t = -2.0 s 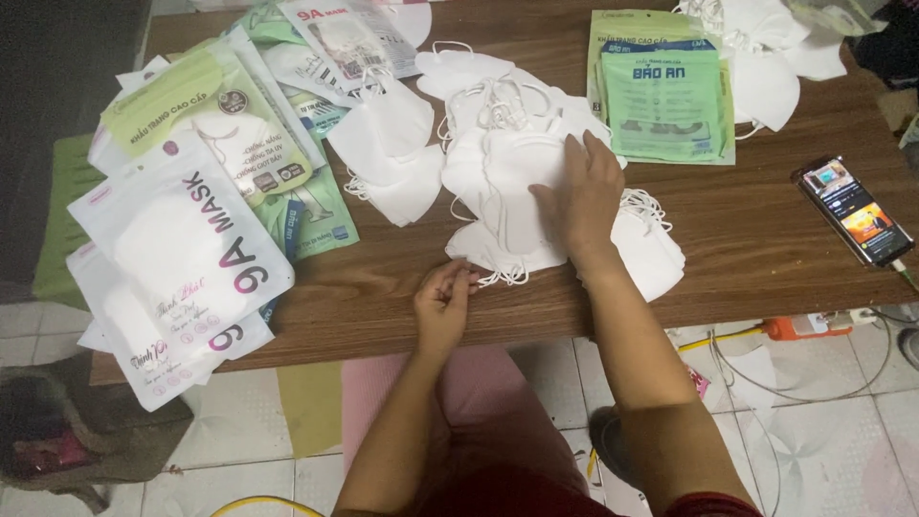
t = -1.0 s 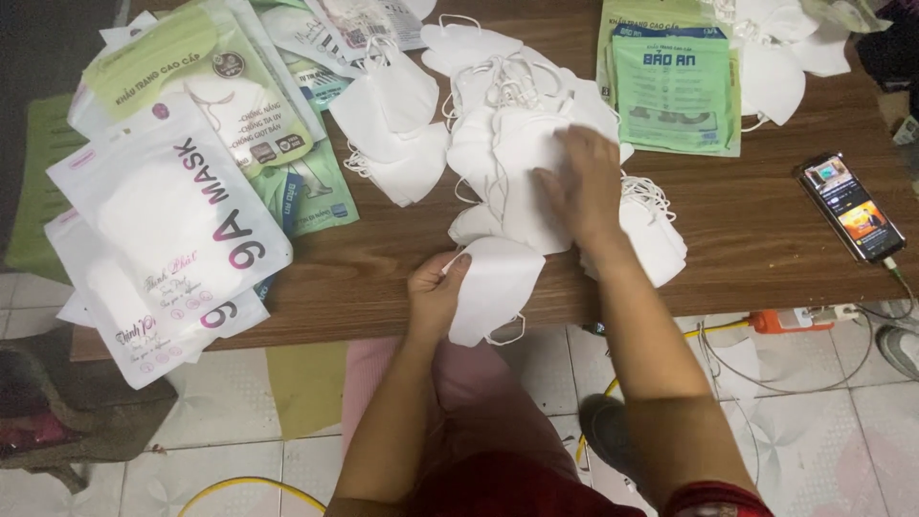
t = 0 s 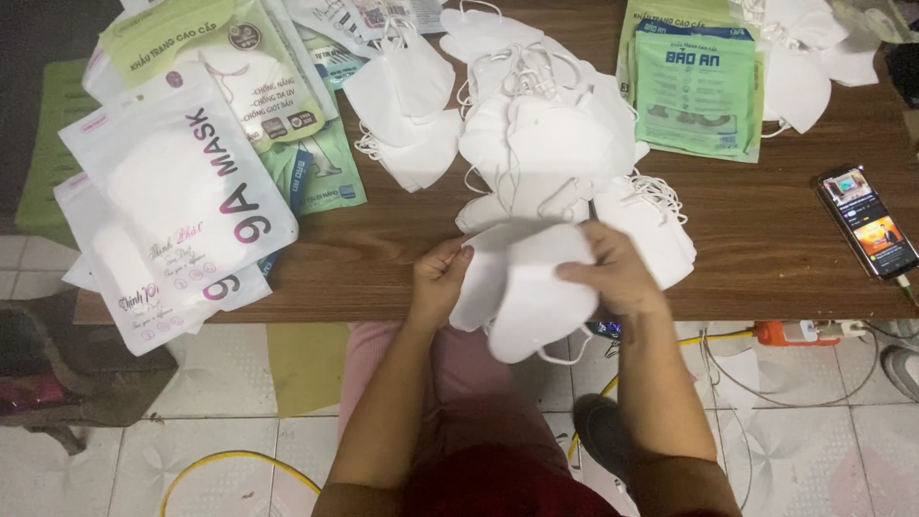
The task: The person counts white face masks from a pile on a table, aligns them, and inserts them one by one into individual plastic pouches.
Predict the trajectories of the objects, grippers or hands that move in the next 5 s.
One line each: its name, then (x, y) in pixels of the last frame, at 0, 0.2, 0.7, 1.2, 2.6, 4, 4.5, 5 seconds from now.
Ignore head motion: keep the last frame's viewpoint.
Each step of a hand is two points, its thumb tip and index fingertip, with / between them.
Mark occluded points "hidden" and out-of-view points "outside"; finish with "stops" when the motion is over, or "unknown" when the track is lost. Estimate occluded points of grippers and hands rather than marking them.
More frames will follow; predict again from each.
stack of white face masks: (485, 273) (497, 283) (494, 281) (499, 280) (496, 285) (489, 281) (492, 285) (502, 298)
white folded face mask: (543, 292) (508, 281) (495, 280) hidden hidden hidden hidden hidden
white folded face mask: hidden (552, 149) (552, 149) (546, 164) (498, 285) hidden hidden hidden
white folded face mask: hidden hidden hidden hidden (552, 148) (572, 277) (508, 277) (517, 299)
right hand: (550, 272)/(560, 240) (513, 266)/(524, 248) (502, 264)/(515, 248) (552, 157)/(577, 108) (515, 250)/(526, 245) (604, 246)/(601, 227) (549, 269)/(528, 237) (515, 268)/(518, 261)

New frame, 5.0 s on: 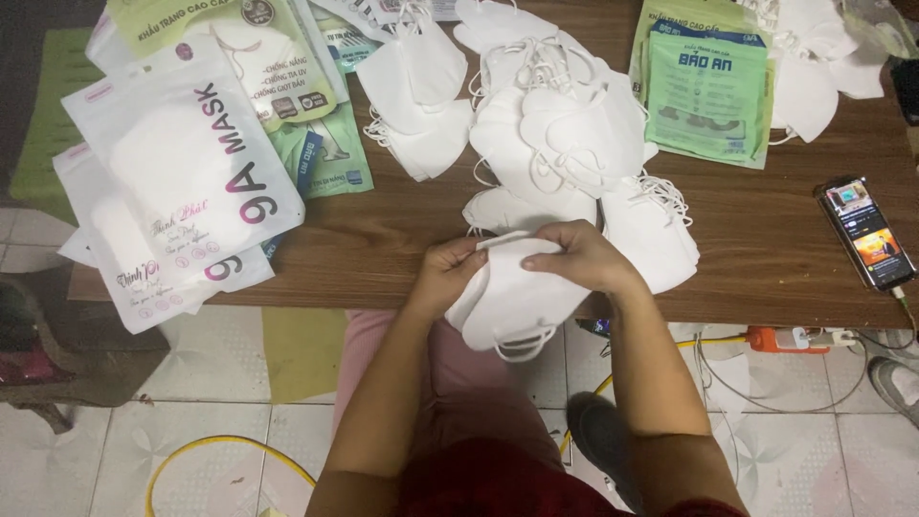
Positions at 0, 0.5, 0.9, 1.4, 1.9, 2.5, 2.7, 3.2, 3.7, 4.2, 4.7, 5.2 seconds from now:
white folded face mask: (652, 240) (652, 240) (662, 227) (655, 237) (569, 344) (520, 287) (520, 282) hidden hidden hidden hidden hidden
white folded face mask: hidden hidden hidden hidden (650, 236) (650, 236) (650, 236) (645, 237) (586, 372) (513, 293) hidden hidden
right hand: (524, 261)/(526, 254) (506, 254)/(511, 245) (620, 287)/(631, 244) (659, 271)/(655, 253) (566, 294)/(559, 283) (524, 249)/(527, 243) (545, 252)/(550, 231) (631, 288)/(622, 261) (594, 310)/(589, 298) (525, 251)/(527, 248) (585, 261)/(591, 238) (626, 273)/(624, 252)

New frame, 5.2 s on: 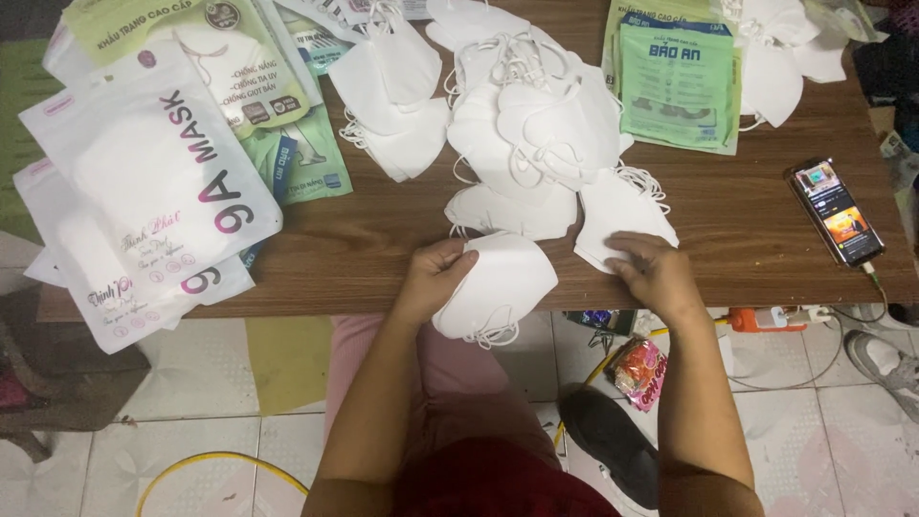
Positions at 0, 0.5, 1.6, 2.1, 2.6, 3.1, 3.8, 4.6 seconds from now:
white folded face mask: (625, 221) (621, 225) (496, 291) hidden hidden hidden hidden hidden
white folded face mask: hidden hidden (623, 221) (623, 221) (625, 219) (639, 256) (502, 291) hidden
right hand: (609, 265)/(606, 245) (620, 251)/(613, 242) (510, 242)/(503, 241) (598, 265)/(601, 235) (606, 266)/(603, 242) (680, 251)/(682, 238) (515, 250)/(516, 246) (594, 270)/(596, 243)

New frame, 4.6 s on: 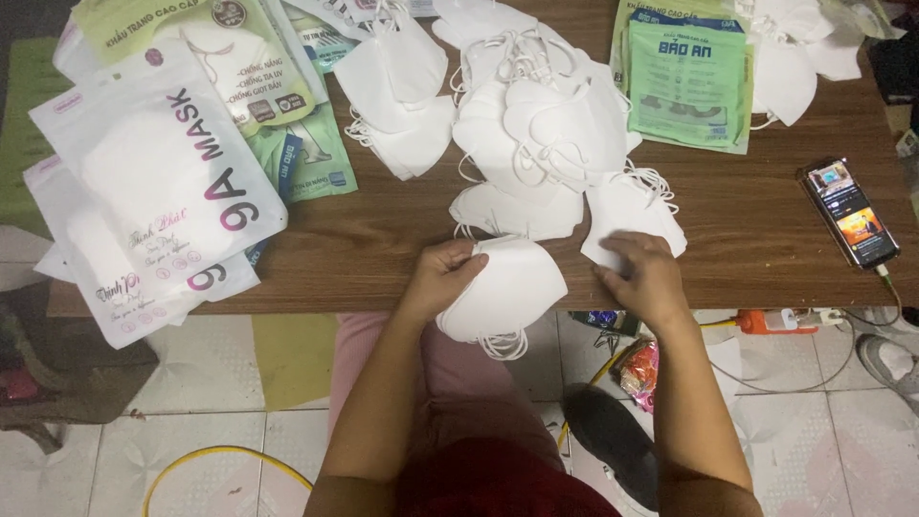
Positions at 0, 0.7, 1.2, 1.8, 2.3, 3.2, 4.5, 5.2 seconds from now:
white folded face mask: (632, 220) (636, 226) (534, 310) (505, 292) hidden hidden hidden hidden
white folded face mask: hidden hidden (637, 222) (637, 222) (637, 222) (631, 232) (499, 297) hidden
right hand: (599, 271)/(601, 244) (674, 224)/(704, 202) (538, 271)/(535, 257) (505, 248)/(510, 242) (606, 268)/(614, 236) (634, 235)/(631, 226) (506, 249)/(504, 244) (597, 225)/(598, 208)

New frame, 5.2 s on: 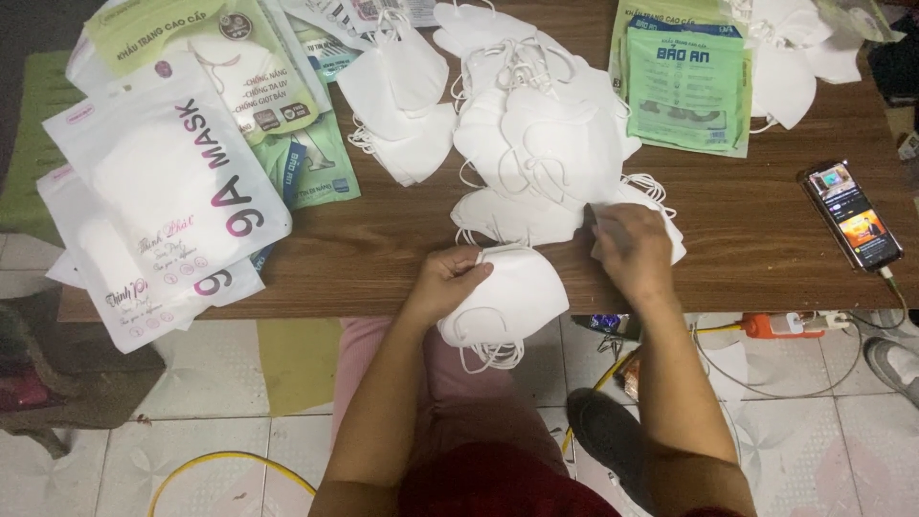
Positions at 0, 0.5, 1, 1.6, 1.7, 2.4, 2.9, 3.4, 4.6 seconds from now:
white folded face mask: (640, 223) (640, 223) (632, 235) (537, 317) (523, 309) (512, 301) hidden hidden hidden
right hand: (598, 230)/(600, 212) (609, 258)/(614, 244) (627, 253)/(618, 238) (538, 279)/(538, 271) (524, 267)/(525, 261) (517, 259)/(521, 251) (615, 271)/(623, 238) (626, 254)/(626, 243) (670, 229)/(675, 219)

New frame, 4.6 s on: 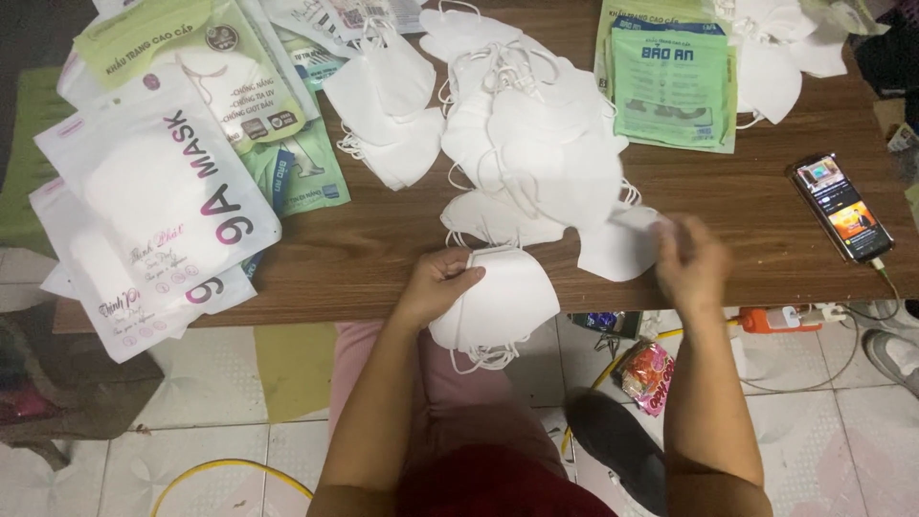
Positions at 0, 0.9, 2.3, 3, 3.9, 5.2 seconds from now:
stack of white face masks: (495, 300) (495, 302) (448, 323) (435, 307) (447, 173) (440, 179)
white folded face mask: (622, 241) (501, 302) hidden hidden hidden hidden
left hand: (484, 272)/(481, 261) (481, 265)/(483, 258) (395, 305)/(408, 279) (477, 281)/(437, 247) (431, 158)/(426, 150) (419, 164)/(435, 155)
right hand: (659, 226)/(663, 217) (505, 264)/(506, 259) (465, 319)/(471, 298) (467, 306)/(471, 284) (481, 199)/(487, 128) (496, 178)/(486, 176)

